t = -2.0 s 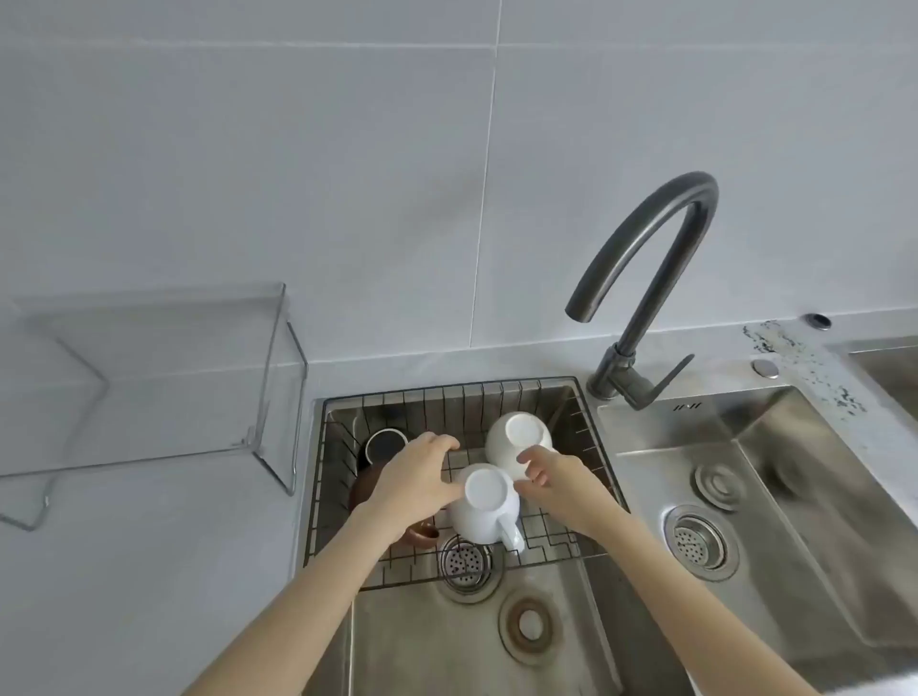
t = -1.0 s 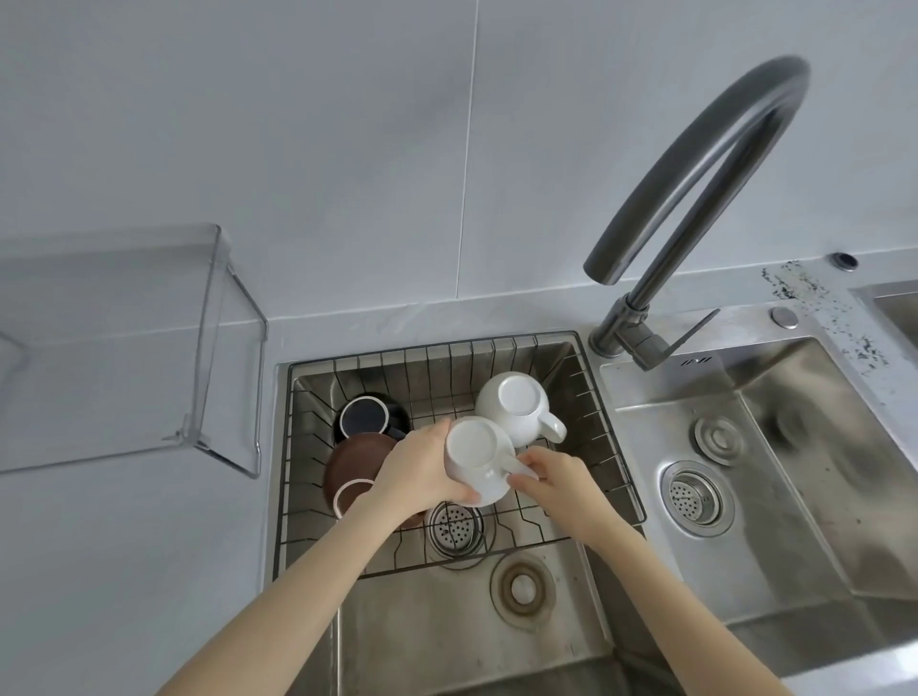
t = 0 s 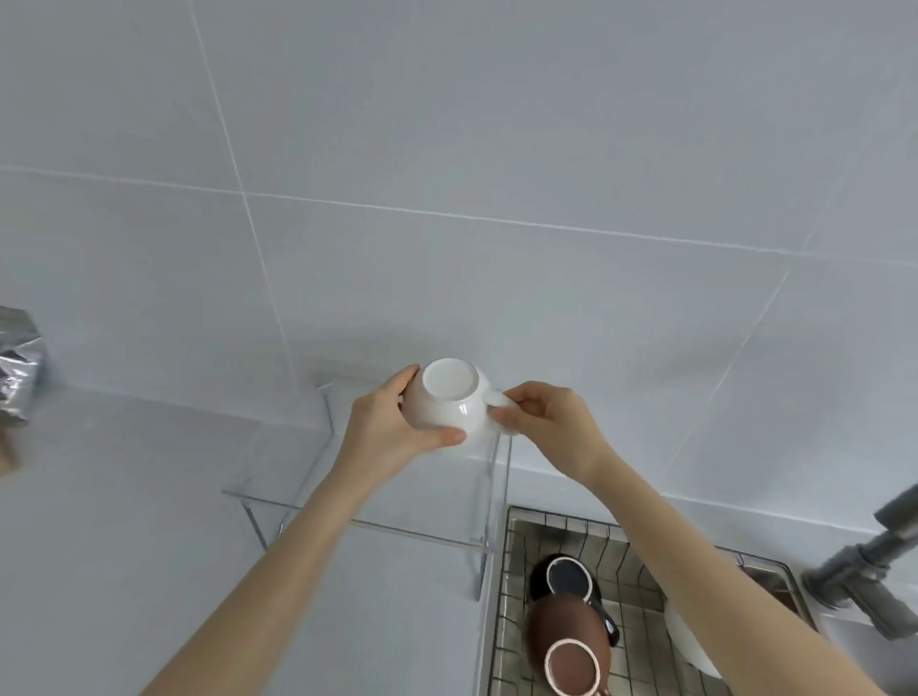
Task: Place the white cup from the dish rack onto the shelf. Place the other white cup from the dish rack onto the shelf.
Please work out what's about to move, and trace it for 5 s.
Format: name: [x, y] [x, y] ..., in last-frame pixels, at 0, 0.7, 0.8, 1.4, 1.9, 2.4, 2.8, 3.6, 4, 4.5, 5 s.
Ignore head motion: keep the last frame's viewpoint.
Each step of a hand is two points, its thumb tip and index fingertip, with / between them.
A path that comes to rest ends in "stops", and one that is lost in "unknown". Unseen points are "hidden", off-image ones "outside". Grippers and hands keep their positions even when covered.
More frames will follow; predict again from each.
white cup: [449, 399] [340, 394] stops
white cup: [691, 640] [691, 640] [691, 640] [691, 640] [691, 640] [706, 620] [706, 625] [652, 514] [506, 425] [442, 410] [443, 406]
left hand: [470, 439]/[439, 386] [350, 411]/[332, 377] [348, 410]/[328, 380] [347, 408]/[315, 374] [567, 486]/[563, 452] [697, 641]/[676, 569] [717, 661]/[694, 574] [678, 551]/[632, 466] [528, 461]/[484, 389] [456, 430]/[428, 398] [459, 427]/[425, 387]
right hand: [493, 411]/[495, 412] [370, 391]/[372, 394] [369, 388]/[369, 390] [386, 384]/[387, 375] [590, 456]/[581, 440] [758, 642]/[752, 617] [757, 659]/[752, 642] [706, 522]/[695, 511] [551, 422]/[540, 416] [474, 397]/[463, 392] [477, 397]/[466, 391]

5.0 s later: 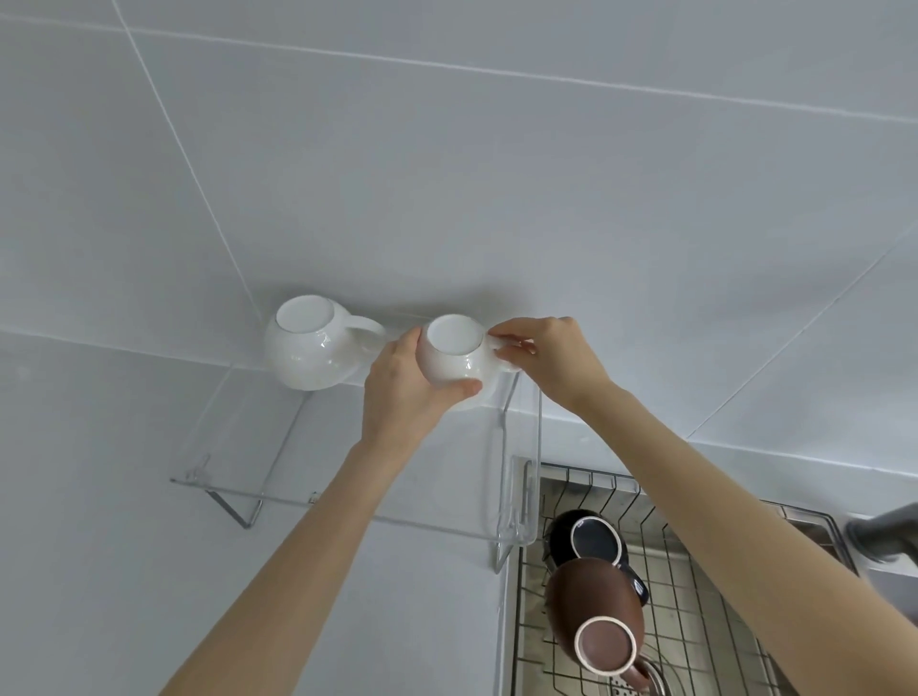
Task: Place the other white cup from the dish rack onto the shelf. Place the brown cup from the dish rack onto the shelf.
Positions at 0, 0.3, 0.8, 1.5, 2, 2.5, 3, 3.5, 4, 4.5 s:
brown cup: [594, 613] [594, 613] [603, 613] [589, 614] [616, 579] [583, 457] [327, 422] [281, 427] stops
left hand: [482, 385]/[435, 332] [489, 389]/[422, 317] [626, 638]/[621, 552] [584, 662]/[619, 571] [630, 653]/[623, 529] [617, 549]/[592, 413] [329, 481]/[312, 390] [266, 470]/[263, 388] [256, 465]/[251, 379] [305, 455]/[268, 347]
right hand: [505, 346]/[489, 338] [548, 362]/[534, 335] [675, 586]/[658, 581] [627, 693]/[627, 690] [681, 645]/[671, 632] [688, 490]/[682, 491] [397, 414]/[383, 413] [334, 419]/[326, 418] [324, 429]/[317, 431] [362, 414]/[360, 381]

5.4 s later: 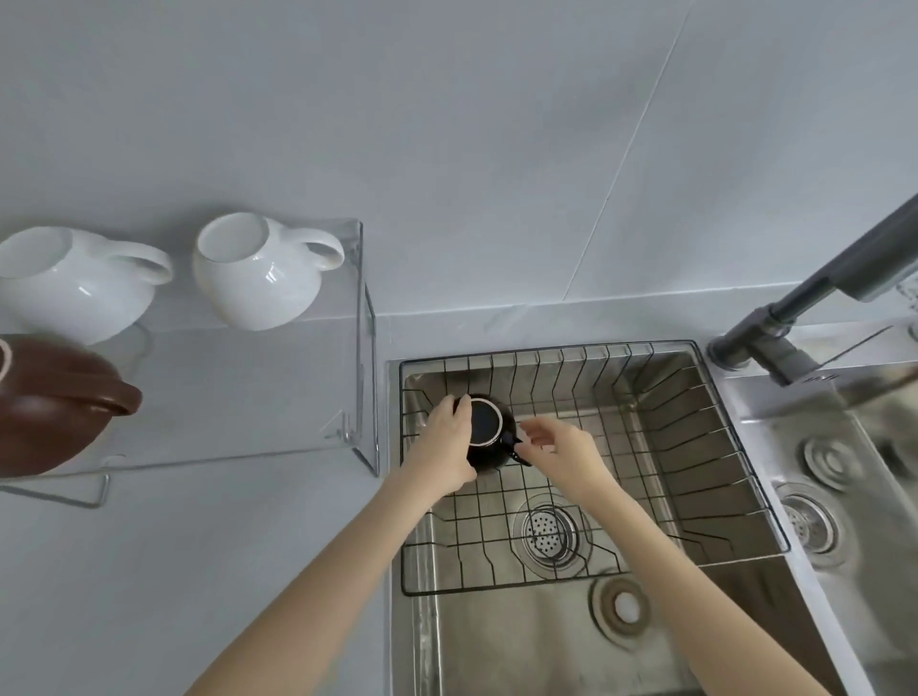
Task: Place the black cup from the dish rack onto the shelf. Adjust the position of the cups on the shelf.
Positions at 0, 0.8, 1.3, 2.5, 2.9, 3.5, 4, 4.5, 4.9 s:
white cup: [257, 270] [257, 270] [257, 270] [257, 270] [257, 270] [257, 270] [257, 270] [243, 267] [229, 267]
black cup: [483, 432] [501, 405] [340, 333] [235, 382] stops
left hand: [476, 471]/[469, 391] [509, 441]/[483, 356] [358, 394]/[297, 261] [226, 427]/[183, 338] [211, 434]/[155, 354] [223, 442]/[160, 359] [190, 258]/[187, 233] [244, 292]/[228, 259] [237, 296]/[230, 258]
right hand: [516, 446]/[519, 425] [542, 409]/[543, 409] [414, 320]/[412, 323] [282, 361]/[279, 360] [285, 369]/[280, 363] [287, 372]/[282, 367] [339, 241]/[328, 219] [327, 255]/[316, 231] [328, 261]/[321, 241]

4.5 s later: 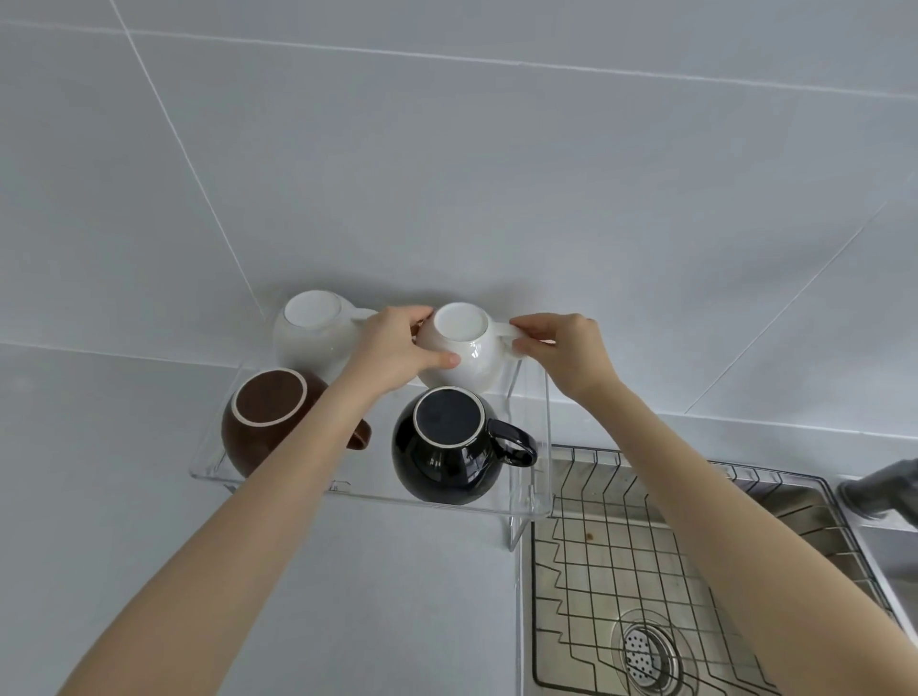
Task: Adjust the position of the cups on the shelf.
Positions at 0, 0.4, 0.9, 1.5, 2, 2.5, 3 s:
white cup: [462, 344] [464, 345] [463, 344] [432, 342] stops
left hand: [461, 365]/[444, 335] [457, 368]/[448, 335] [458, 366]/[455, 330] [315, 352]/[289, 294] [316, 348]/[314, 305] [306, 347]/[317, 300] [310, 347]/[315, 293]
right hand: [520, 344]/[511, 323] [522, 349]/[515, 332] [521, 350]/[512, 335] [391, 312]/[380, 294] [388, 321]/[384, 324] [384, 325]/[385, 329] [384, 329]/[393, 337]

